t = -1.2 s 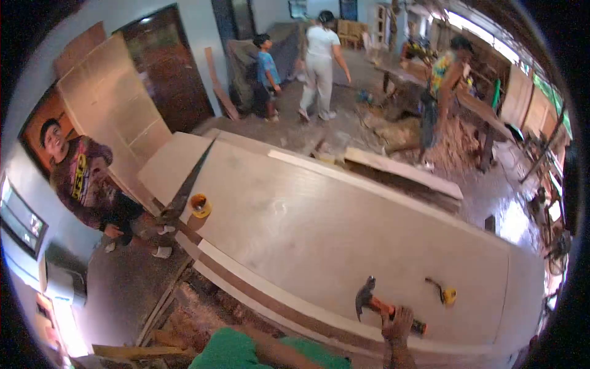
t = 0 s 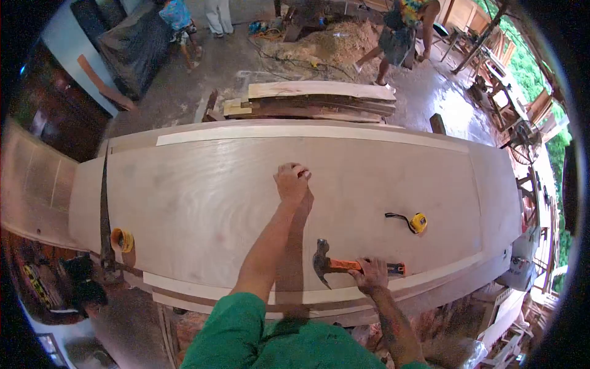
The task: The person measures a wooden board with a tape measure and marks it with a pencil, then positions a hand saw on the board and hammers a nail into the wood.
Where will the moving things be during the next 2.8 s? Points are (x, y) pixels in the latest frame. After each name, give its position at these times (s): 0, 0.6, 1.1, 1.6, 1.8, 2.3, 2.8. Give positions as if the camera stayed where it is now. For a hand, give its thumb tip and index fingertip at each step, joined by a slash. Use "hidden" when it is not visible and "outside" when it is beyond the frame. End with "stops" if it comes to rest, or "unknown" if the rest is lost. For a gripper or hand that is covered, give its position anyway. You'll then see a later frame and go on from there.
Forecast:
claw hammer with orange and black handle: (348, 266) (342, 203) (332, 183) (335, 179) (331, 180) (333, 182) (330, 178)
left hand: (307, 174)/(306, 170) (307, 175)/(307, 172) (306, 175)/(307, 172) (294, 169)/(289, 161) (296, 178)/(286, 158) stops
right hand: (351, 273)/(360, 260) (342, 216)/(341, 220) (333, 194)/(336, 178) (333, 194)/(339, 173) (332, 192)/(335, 173) (330, 201)/(336, 180) (332, 189)/(333, 169)

